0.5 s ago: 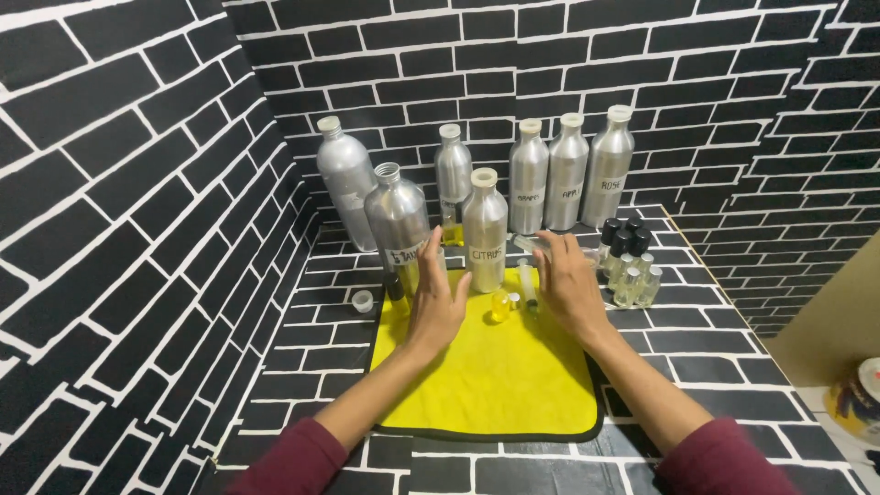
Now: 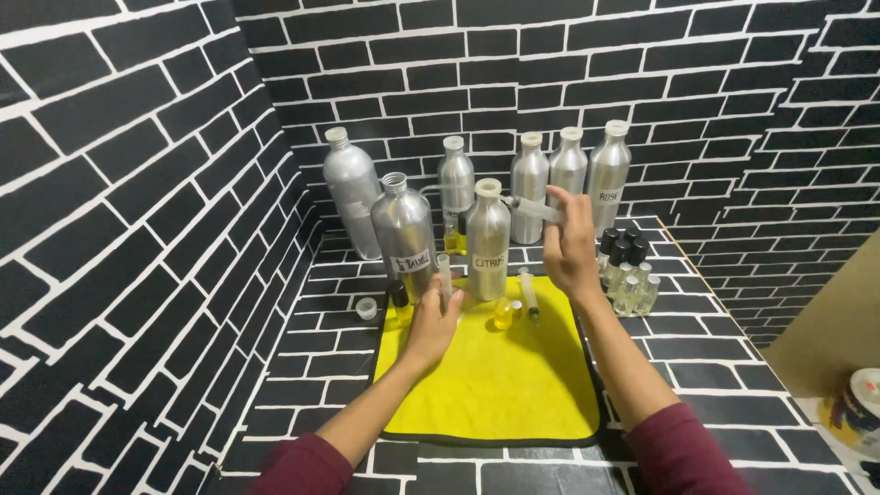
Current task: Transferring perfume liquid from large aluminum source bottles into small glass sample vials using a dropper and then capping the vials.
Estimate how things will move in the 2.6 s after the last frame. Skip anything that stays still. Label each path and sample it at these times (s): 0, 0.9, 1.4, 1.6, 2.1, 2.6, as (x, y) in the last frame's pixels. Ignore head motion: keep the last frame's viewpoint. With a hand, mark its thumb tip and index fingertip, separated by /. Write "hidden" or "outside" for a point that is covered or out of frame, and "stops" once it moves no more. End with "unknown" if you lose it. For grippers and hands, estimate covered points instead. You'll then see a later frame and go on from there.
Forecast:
clear plastic syringe with long tube: (539, 210) (542, 227) (541, 239) (540, 239) (545, 213) (548, 191)
left hand: (468, 294)/(452, 280) (452, 284)/(454, 271) (450, 282)/(453, 270) (452, 282)/(455, 270) (463, 270)/(453, 246) (416, 238)/(413, 217)
right hand: (554, 218)/(547, 190) (546, 237)/(531, 222) (552, 245)/(526, 229) (550, 243)/(527, 226) (545, 229)/(534, 208) (542, 201)/(537, 205)

